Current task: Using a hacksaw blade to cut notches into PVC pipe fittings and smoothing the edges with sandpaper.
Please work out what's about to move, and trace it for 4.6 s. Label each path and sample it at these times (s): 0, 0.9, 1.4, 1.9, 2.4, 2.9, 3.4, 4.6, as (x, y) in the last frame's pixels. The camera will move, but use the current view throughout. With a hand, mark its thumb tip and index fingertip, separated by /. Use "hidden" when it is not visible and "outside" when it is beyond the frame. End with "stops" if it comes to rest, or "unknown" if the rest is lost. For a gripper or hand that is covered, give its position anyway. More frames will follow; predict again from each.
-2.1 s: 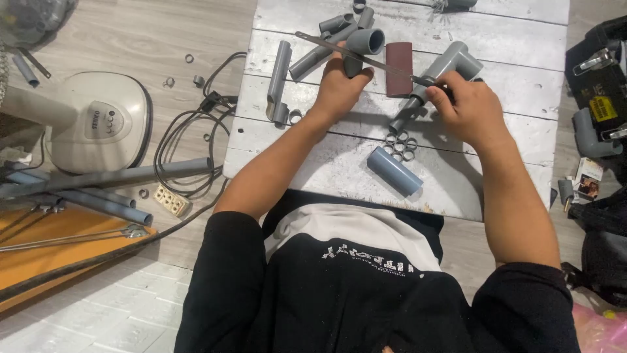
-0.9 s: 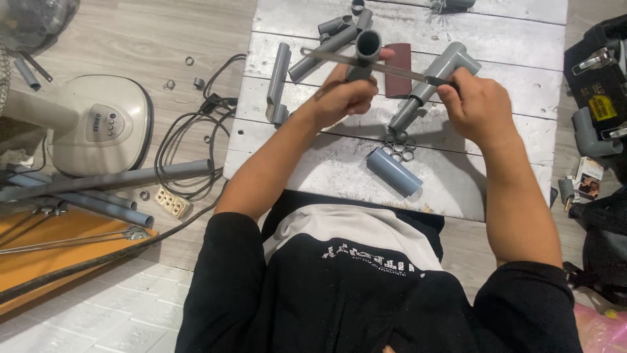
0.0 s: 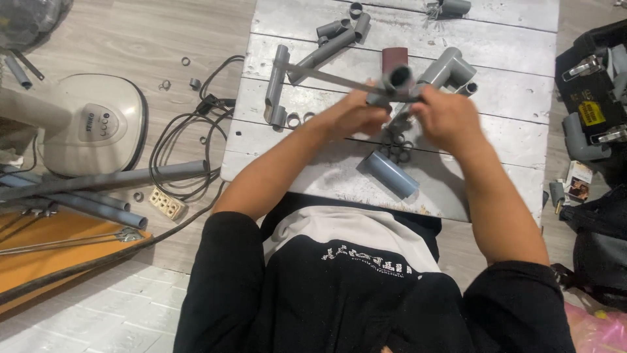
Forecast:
hacksaw blade with black handle: (358, 85) (365, 87) (363, 96) (363, 95) (370, 90) (381, 76) (385, 74) (392, 94)
gray PVC pipe with elbow fitting: (390, 85) (388, 84) (390, 89) (390, 88) (392, 86) (378, 68) (375, 64) (385, 82)
left hand: (387, 113)/(401, 117) (384, 112)/(393, 104) (385, 113)/(392, 103) (388, 114)/(397, 105) (388, 113)/(384, 105) (382, 104)/(404, 65) (377, 100)/(400, 64) (382, 113)/(389, 94)
right hand: (407, 106)/(426, 102) (414, 107)/(433, 105) (415, 107)/(433, 100) (414, 108)/(433, 102) (417, 107)/(436, 102) (434, 90)/(448, 92) (435, 92)/(448, 93) (435, 99)/(454, 99)

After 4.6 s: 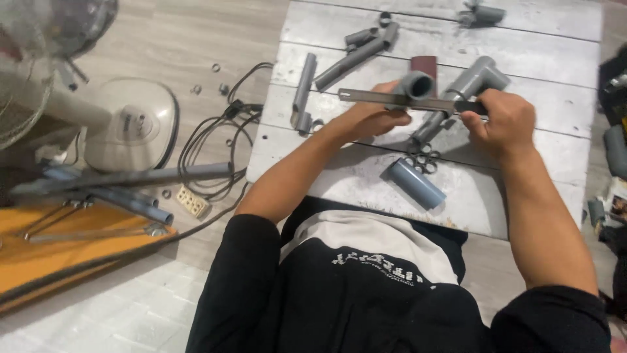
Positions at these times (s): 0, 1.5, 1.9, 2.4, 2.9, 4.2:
hacksaw blade with black handle: (416, 103) (394, 88) (401, 77) (402, 66) (405, 77) (393, 96)
gray PVC pipe with elbow fitting: (410, 90) (407, 82) (394, 64) (387, 56) (383, 55) (416, 90)
left hand: (405, 121)/(414, 103) (413, 109)/(419, 77) (401, 93)/(396, 89) (397, 89)/(402, 64) (391, 87)/(387, 89) (417, 124)/(411, 126)
right hand: (461, 109)/(481, 110) (444, 115)/(454, 115) (458, 104)/(466, 110) (461, 103)/(465, 107) (458, 104)/(472, 107) (442, 115)/(459, 122)

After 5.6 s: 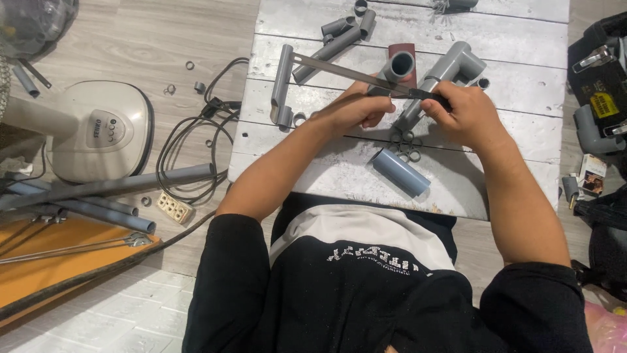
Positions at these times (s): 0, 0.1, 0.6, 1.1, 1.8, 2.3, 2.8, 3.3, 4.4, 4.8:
hacksaw blade with black handle: (370, 79) (372, 77) (371, 74) (372, 79) (371, 85) (370, 84) (370, 85) (372, 80) (379, 64) (373, 75)
gray PVC pipe with elbow fitting: (393, 73) (386, 65) (386, 66) (386, 69) (385, 72) (388, 74) (390, 76) (388, 71) (362, 49) (381, 66)
left hand: (392, 110)/(399, 96) (387, 103)/(405, 80) (383, 104)/(410, 74) (380, 111)/(410, 75) (388, 107)/(415, 89) (386, 111)/(416, 83) (379, 112)/(413, 74) (384, 107)/(410, 72) (366, 94)/(398, 50) (385, 102)/(404, 63)
right hand: (420, 99)/(437, 106) (425, 97)/(441, 104) (422, 99)/(436, 101) (425, 101)/(435, 102) (424, 100)/(432, 105) (421, 99)/(438, 99) (419, 105)/(433, 100) (423, 99)/(432, 95) (435, 87)/(439, 82) (425, 95)/(430, 86)

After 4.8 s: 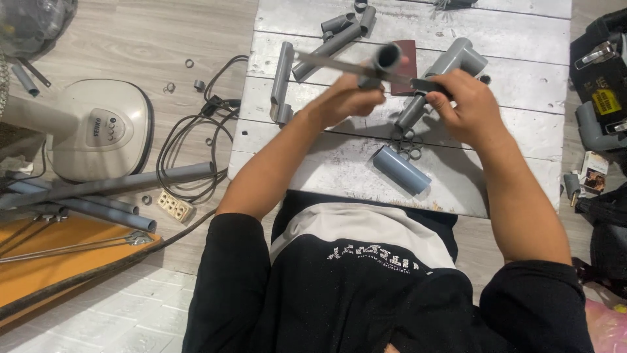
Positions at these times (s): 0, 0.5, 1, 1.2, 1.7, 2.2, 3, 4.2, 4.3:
gray PVC pipe with elbow fitting: (381, 65) (370, 52) (391, 72) (386, 66) (378, 61) (391, 72) (391, 74) (387, 65) (388, 66)
left hand: (385, 100)/(404, 61) (380, 89)/(395, 41) (390, 101)/(402, 66) (388, 96)/(391, 53) (387, 91)/(390, 45) (392, 98)/(401, 59) (392, 98)/(401, 61) (400, 96)/(375, 115) (399, 96)/(375, 114)
right hand: (425, 94)/(430, 84) (434, 86)/(437, 81) (422, 98)/(425, 86) (420, 97)/(428, 86) (423, 97)/(429, 86) (418, 101)/(424, 89) stops

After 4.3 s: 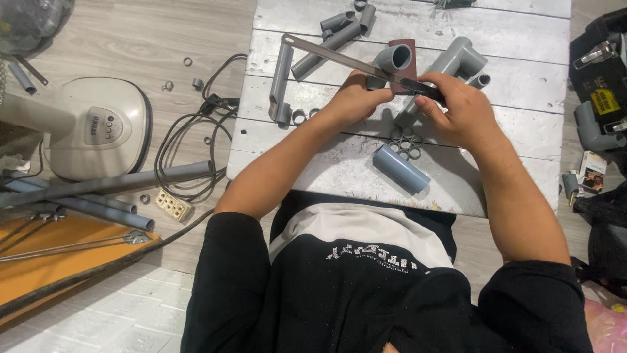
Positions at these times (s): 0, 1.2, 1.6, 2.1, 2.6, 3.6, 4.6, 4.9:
hacksaw blade with black handle: (365, 68) (374, 55) (368, 64) (365, 56) (362, 49) (363, 54) (358, 93) (388, 78)
gray PVC pipe with elbow fitting: (388, 64) (365, 41) (366, 42) (374, 50) (377, 50) (385, 57) (390, 84) (369, 61)
left hand: (399, 94)/(375, 113) (372, 74)/(373, 57) (372, 73)/(371, 45) (376, 81)/(378, 65) (378, 78)/(378, 51) (383, 93)/(391, 75) (387, 111)/(380, 117) (366, 108)/(369, 94)
right hand: (417, 98)/(423, 79) (433, 85)/(435, 87) (432, 91)/(433, 90) (426, 88)/(437, 92) (422, 88)/(438, 91) (420, 94)/(432, 93) (425, 101)/(437, 96) (461, 82)/(471, 85)

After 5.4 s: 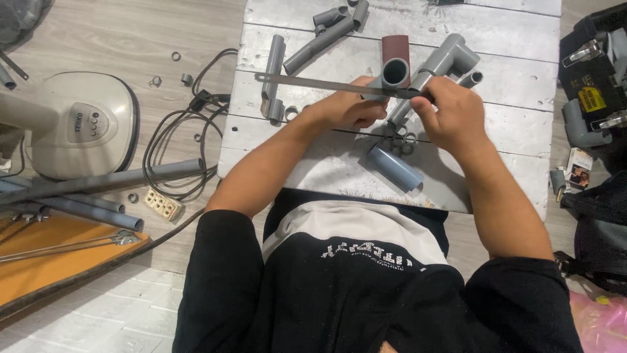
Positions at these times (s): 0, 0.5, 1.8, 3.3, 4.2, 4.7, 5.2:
hacksaw blade with black handle: (345, 87) (346, 92) (345, 92) (377, 69) (364, 58) (361, 57) (354, 58)
gray PVC pipe with elbow fitting: (389, 77) (390, 79) (384, 80) (361, 56) (365, 50) (367, 48) (371, 55)
left hand: (386, 113)/(373, 115) (387, 113)/(378, 113) (377, 114)/(380, 103) (367, 95)/(369, 89) (373, 83)/(370, 75) (370, 79)/(369, 79) (379, 86)/(381, 60)
right hand: (406, 99)/(426, 101) (410, 102)/(430, 97) (408, 99)/(428, 94) (436, 80)/(449, 86) (426, 81)/(446, 85) (417, 86)/(433, 92) (415, 87)/(429, 91)

